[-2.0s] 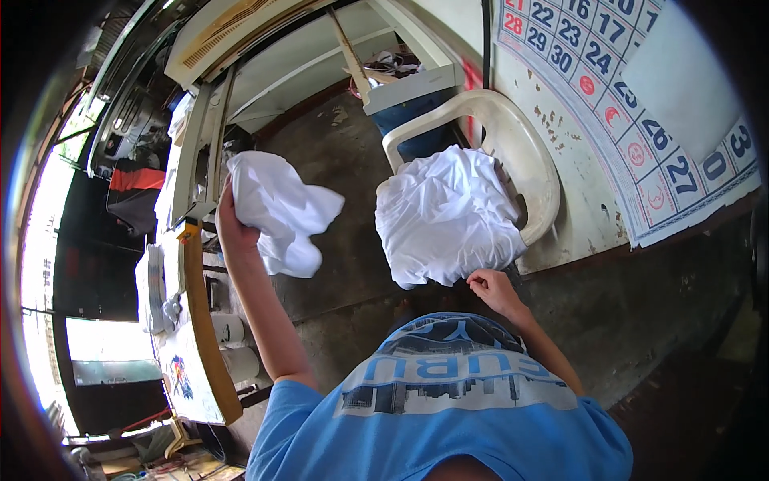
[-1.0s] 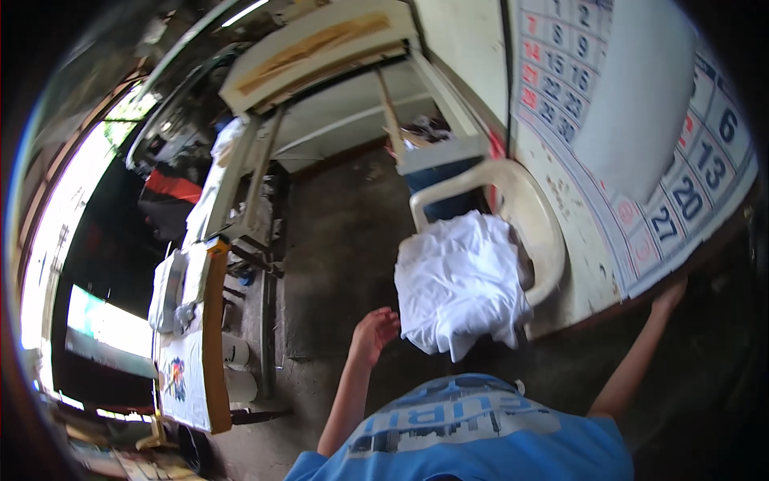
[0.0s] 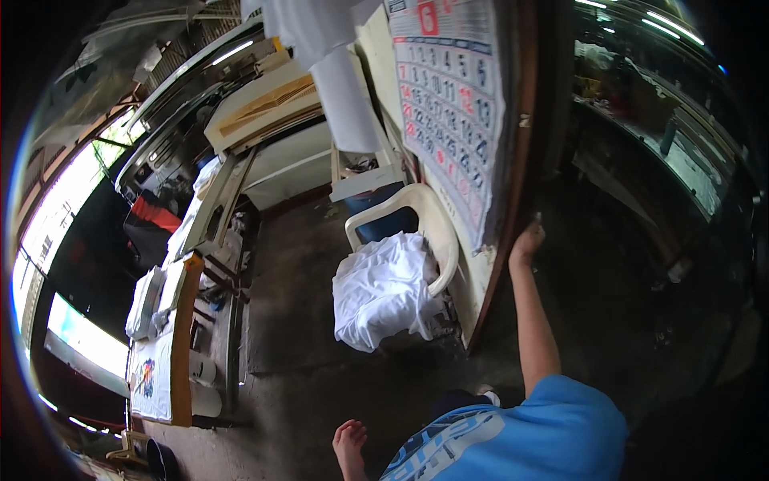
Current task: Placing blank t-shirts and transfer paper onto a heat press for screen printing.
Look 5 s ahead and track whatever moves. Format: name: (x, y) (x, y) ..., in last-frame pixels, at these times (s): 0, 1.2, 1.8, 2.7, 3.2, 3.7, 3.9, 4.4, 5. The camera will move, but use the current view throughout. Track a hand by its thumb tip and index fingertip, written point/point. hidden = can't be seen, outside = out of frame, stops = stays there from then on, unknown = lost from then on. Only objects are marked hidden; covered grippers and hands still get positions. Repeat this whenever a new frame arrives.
left hand: (347, 428)/(351, 422) (522, 121)/(526, 80) (524, 123)/(533, 81) (532, 130)/(526, 93) (543, 138)/(525, 98) (535, 143)/(509, 107) (527, 135)/(510, 100) (532, 131)/(529, 96) (526, 140)/(516, 104)
right hand: (535, 213)/(522, 218) (566, 310)/(558, 312) (584, 266)/(575, 265) (597, 104)/(624, 49) (511, 56)/(532, 7) (549, 24)/outside (570, 24)/outside (567, 45)/outside (478, 2)/outside

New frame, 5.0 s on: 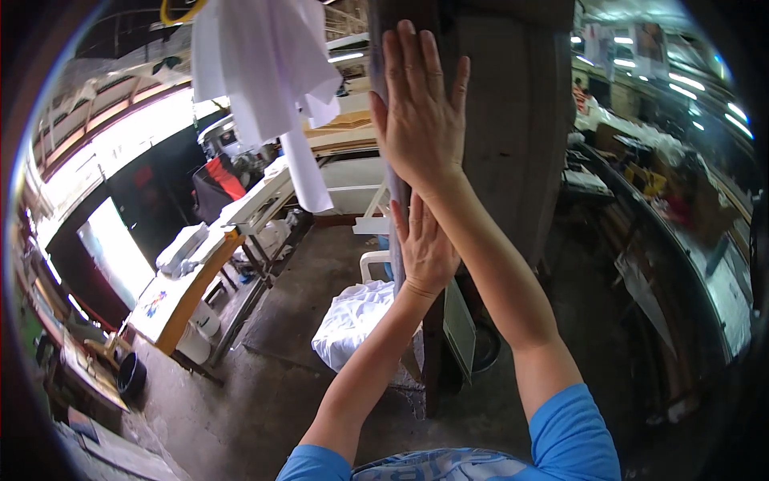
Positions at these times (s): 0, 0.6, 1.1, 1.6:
left hand: (462, 229)/(446, 191) (466, 230)/(450, 194) (462, 222)/(460, 184) (460, 225)/(459, 195)
right hand: (375, 93)/(396, 37) (359, 52)/outside (381, 69)/(395, 14) (393, 74)/(391, 34)

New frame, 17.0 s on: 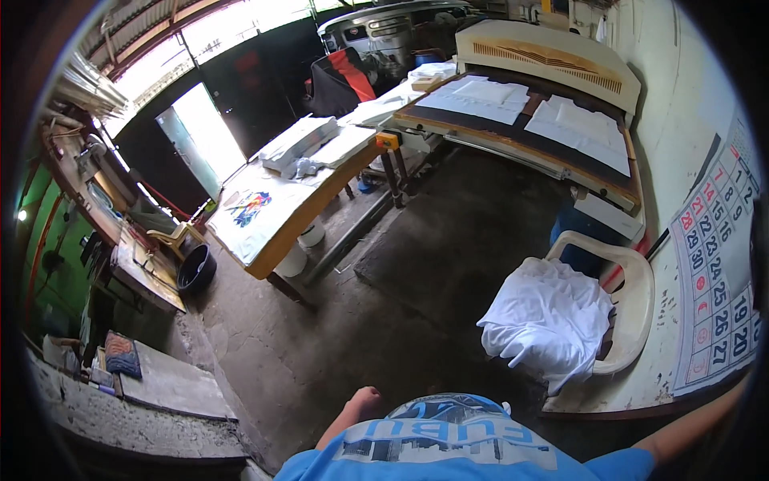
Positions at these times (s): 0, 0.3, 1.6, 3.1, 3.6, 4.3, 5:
white printed shirt panel: (473, 99) (473, 99) (473, 99) (428, 120) (434, 138) (458, 130) (458, 130)
white printed shirt panel: (579, 132) (579, 132) (579, 132) (499, 133) (506, 143) (529, 142) (529, 142)
transfer paper sheet: (484, 90) (484, 90) (484, 90) (435, 95) (443, 109) (442, 114) (428, 113)
transfer paper sheet: (584, 123) (584, 123) (584, 123) (507, 112) (513, 121) (520, 126) (429, 110)
left hand: (381, 401)/(381, 400) (373, 380)/(374, 380) (368, 148)/(369, 148) (367, 137)/(366, 139) (392, 124)/(393, 127) (408, 123)/(407, 127) (401, 133)/(404, 138)

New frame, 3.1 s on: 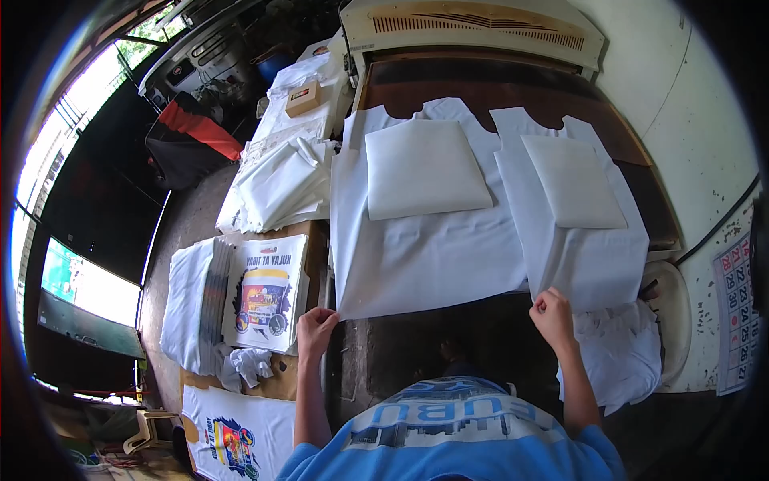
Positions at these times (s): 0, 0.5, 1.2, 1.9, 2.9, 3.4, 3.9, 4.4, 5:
white printed shirt panel: (427, 225) (424, 231) (438, 187) stops
white printed shirt panel: (577, 231) (574, 232) (568, 191) stops
transfer paper sheet: (425, 168) (422, 174) (421, 183) (425, 212) (281, 233) (208, 145) (278, 183) stops
transfer paper sheet: (573, 182) (571, 186) (565, 180) (426, 206) (279, 230) (207, 144) (278, 183) stops
left hand: (336, 313)/(333, 313) (346, 245)/(345, 245) (373, 229)/(371, 234) (393, 276)/(399, 279) (268, 308)/(276, 306) (295, 388)/(283, 396) (302, 386)/(283, 413) (306, 391)/(284, 416) (301, 375)/(283, 390)
right hand: (539, 303)/(543, 305) (538, 264)/(543, 268) (545, 202)/(545, 200) (414, 283)/(410, 281) (282, 235)/(284, 223) (211, 136)/(212, 132) (297, 197)/(303, 192) (304, 216)/(306, 220) (323, 325)/(327, 330)

